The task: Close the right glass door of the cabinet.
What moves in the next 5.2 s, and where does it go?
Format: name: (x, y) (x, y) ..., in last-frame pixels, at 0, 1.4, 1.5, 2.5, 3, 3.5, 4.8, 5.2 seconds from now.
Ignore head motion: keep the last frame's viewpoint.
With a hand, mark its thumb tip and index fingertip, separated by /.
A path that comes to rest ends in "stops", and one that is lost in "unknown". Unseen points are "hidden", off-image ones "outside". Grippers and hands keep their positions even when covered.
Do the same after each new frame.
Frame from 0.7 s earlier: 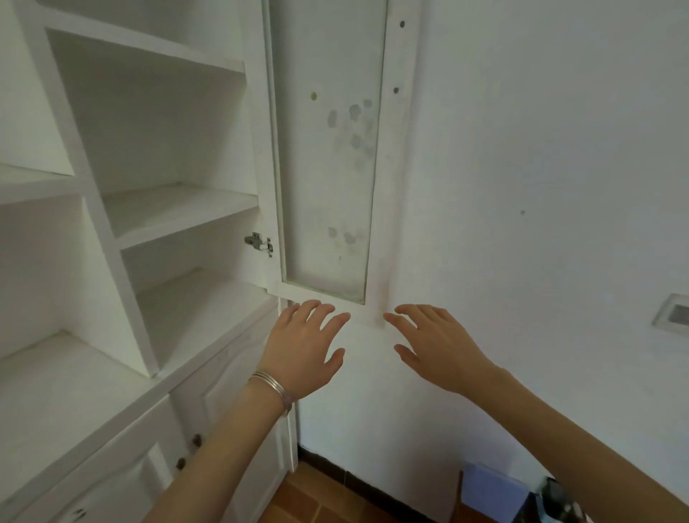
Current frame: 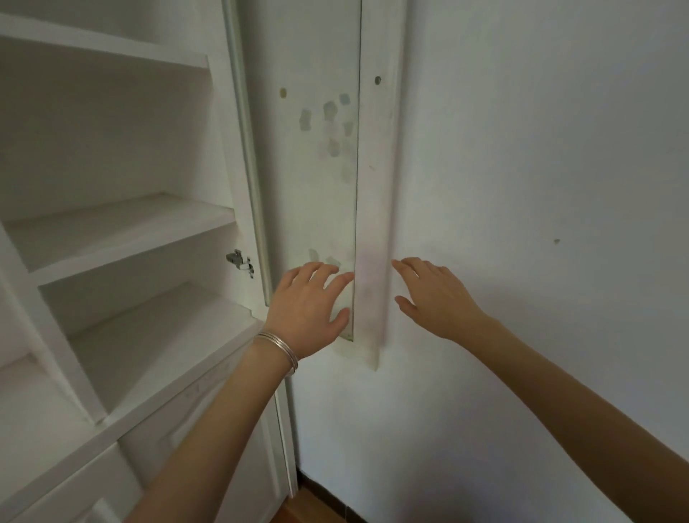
white-framed glass cabinet door: (314, 135) (257, 151) (243, 153) (151, 139) (155, 143) (150, 142) stops
left hand: (345, 309)/(342, 284) (219, 328)/(214, 301) (179, 348)/(171, 319) outside/(1, 316) outside outside outside outside
right hand: (397, 292)/(396, 255) (297, 313)/(291, 250) (271, 319)/(261, 256) (103, 318)/(72, 257) (89, 301)/(32, 233) (69, 291)/(25, 235) outside outside

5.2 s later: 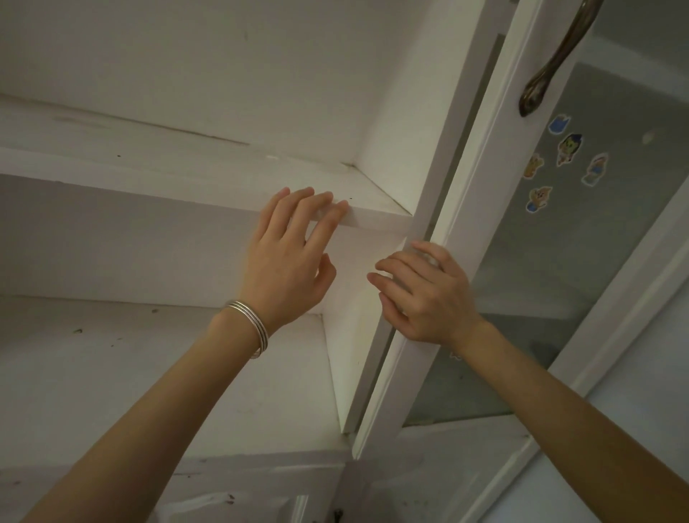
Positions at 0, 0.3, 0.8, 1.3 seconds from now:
white-framed glass cabinet door: (576, 194) (564, 187) (561, 188) (569, 188)
right hand: (379, 281)/(376, 268) (375, 272)/(367, 253) (374, 271)/(367, 257) (380, 268)/(379, 261)

